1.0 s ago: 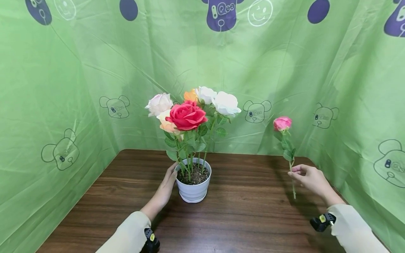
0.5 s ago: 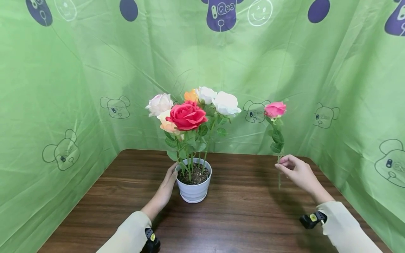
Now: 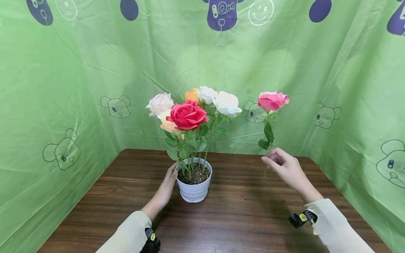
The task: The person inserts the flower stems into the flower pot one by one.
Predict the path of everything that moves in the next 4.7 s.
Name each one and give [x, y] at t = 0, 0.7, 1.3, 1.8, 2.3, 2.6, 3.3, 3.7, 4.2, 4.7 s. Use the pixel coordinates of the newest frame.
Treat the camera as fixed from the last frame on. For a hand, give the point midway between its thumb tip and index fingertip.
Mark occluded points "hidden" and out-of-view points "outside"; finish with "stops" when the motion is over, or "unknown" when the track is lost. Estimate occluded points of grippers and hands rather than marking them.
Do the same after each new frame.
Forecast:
pink rose with leafy stem: [272, 103] [247, 94] [229, 94] [207, 97] [208, 104] [205, 106] [204, 113] [206, 114] [207, 118] [208, 118]
right hand: [265, 160] [236, 156] [217, 155] [203, 157] [198, 160] [197, 162] [196, 167] [196, 169] stops

